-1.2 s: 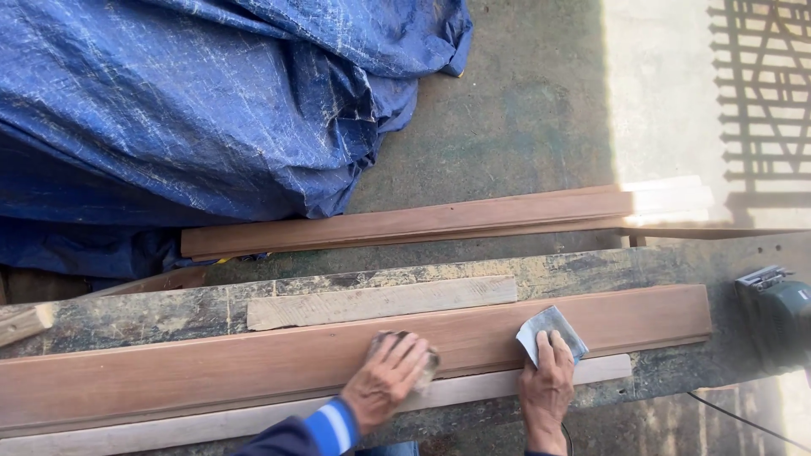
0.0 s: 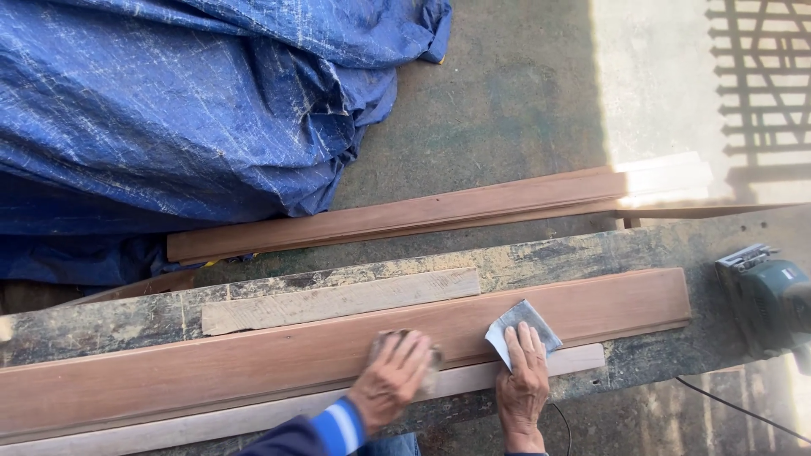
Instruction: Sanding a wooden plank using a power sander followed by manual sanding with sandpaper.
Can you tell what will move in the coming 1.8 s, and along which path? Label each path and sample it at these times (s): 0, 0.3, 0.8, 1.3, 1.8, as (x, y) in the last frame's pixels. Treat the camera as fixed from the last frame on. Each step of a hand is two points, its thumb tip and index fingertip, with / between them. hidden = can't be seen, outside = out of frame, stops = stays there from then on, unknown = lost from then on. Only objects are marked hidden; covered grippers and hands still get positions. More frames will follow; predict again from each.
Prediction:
worn brown sandpaper pad: (408, 361) (412, 333) (426, 340) (400, 348) (344, 362)
left hand: (416, 368)/(427, 349) (410, 337)/(421, 318) (432, 343)/(432, 324) (409, 354)/(410, 332) (354, 372)/(366, 349)

